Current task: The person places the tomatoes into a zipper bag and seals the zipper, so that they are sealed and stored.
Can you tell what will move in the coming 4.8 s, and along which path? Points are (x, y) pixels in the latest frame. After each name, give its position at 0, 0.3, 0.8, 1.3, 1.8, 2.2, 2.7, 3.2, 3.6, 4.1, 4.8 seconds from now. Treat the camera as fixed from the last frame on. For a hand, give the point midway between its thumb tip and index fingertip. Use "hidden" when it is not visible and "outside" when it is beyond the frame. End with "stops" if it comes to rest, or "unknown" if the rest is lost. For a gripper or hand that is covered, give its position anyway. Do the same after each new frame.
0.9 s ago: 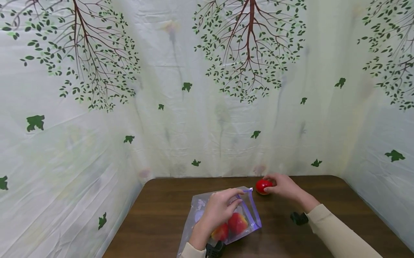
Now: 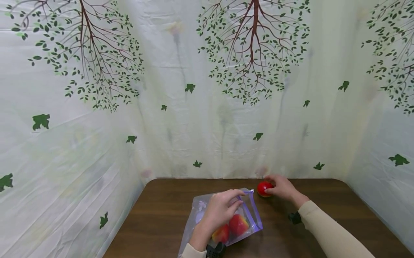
shiny red tomato: (265, 189) (265, 189) (265, 188) (266, 188) (265, 188) (266, 186) (265, 184) (264, 181) (265, 178) (268, 175) (268, 179)
right hand: (258, 184) (258, 185) (258, 186) (258, 188) (259, 186) (258, 185) (258, 183) (257, 180) (257, 177) (261, 174) (261, 178)

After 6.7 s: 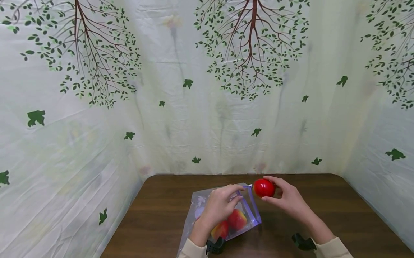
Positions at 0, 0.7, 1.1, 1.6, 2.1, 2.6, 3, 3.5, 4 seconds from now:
shiny red tomato: (264, 188) (259, 195) (256, 197) (254, 196) (252, 198) (250, 200) (248, 201) (241, 202) hidden
right hand: (257, 188) (252, 194) (249, 196) (247, 196) (244, 198) (242, 199) (241, 202) (237, 206) (238, 206)

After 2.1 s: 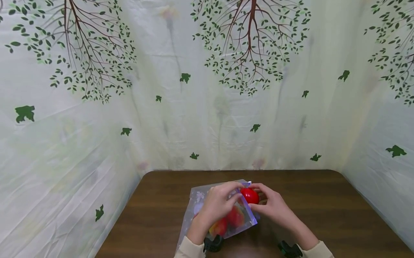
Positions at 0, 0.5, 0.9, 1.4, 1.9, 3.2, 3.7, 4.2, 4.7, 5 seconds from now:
clear zipper bag with purple seal: (217, 213) (217, 213) (217, 215) (218, 215) (218, 215) (223, 216) stops
shiny red tomato: (249, 197) (248, 198) (246, 199) (239, 201) hidden (252, 242) stops
left hand: (237, 192) (237, 191) (239, 193) (239, 194) (239, 193) (251, 202) (254, 207) (255, 221) (256, 230) (253, 231)
right hand: (242, 196) (240, 197) (238, 199) (235, 204) (235, 203) (253, 189) (252, 191) (252, 194) stops

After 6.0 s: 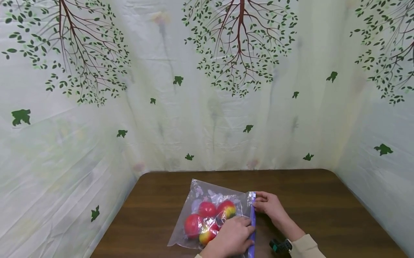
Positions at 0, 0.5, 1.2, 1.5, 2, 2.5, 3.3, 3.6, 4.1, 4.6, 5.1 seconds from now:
left hand: (249, 235) (248, 215) (244, 192) (244, 192) (245, 193) (245, 193) (243, 194) (242, 195) (239, 193) stops
right hand: (247, 198) (247, 197) (247, 197) (247, 197) (246, 198) (246, 197) (244, 197) (243, 198) (241, 201) stops

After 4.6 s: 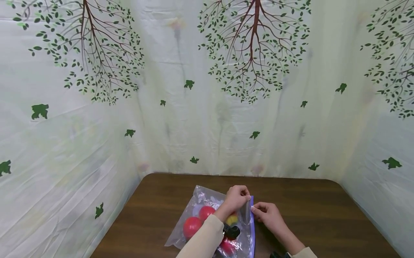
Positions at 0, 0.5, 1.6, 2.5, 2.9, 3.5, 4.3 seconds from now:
right hand: (245, 209) (245, 209) (245, 214) (245, 218) (244, 221) (244, 224) (243, 227)

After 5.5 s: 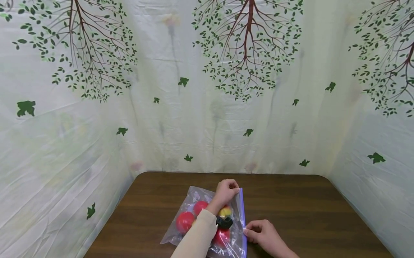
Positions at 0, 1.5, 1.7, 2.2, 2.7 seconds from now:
left hand: (233, 189) (230, 182) (229, 180) (228, 178) (229, 176)
right hand: (238, 232) (239, 238) (239, 239) (242, 247) (245, 244)

